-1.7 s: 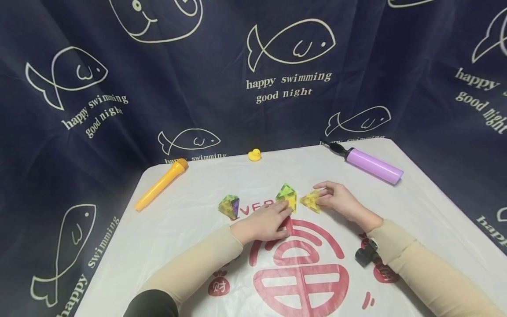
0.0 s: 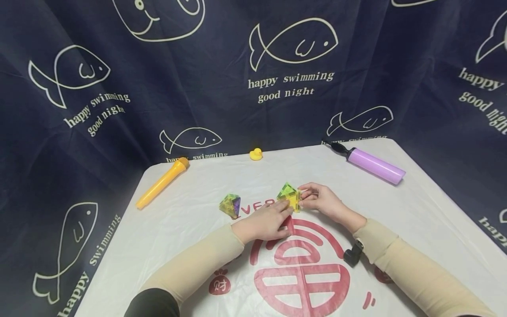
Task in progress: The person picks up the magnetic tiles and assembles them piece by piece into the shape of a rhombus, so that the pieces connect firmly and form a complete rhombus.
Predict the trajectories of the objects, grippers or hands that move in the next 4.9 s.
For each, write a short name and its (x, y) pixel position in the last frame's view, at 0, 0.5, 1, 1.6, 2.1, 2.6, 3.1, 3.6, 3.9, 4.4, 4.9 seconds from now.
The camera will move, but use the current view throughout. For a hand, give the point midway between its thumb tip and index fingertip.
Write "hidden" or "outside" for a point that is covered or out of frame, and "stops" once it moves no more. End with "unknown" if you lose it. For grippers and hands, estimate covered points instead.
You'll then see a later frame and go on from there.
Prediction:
green, yellow and purple magnetic tile cluster: (231, 206) (231, 206) (231, 206) (231, 206) (231, 206) (231, 206) (231, 206) (230, 205) (233, 204) (258, 202) (266, 202)

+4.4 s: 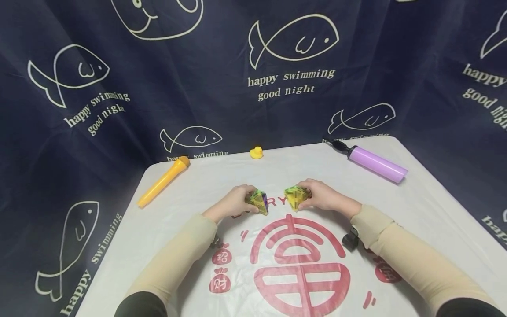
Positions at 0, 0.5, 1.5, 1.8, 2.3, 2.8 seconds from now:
green and yellow magnetic tile cluster: (296, 196) (291, 197) (283, 198) stops
green, yellow and purple magnetic tile cluster: (257, 201) (266, 201) (269, 199) stops
left hand: (264, 203) (271, 201) stops
right hand: (301, 199) (297, 197) (291, 197) (291, 197) (292, 195) (293, 192)

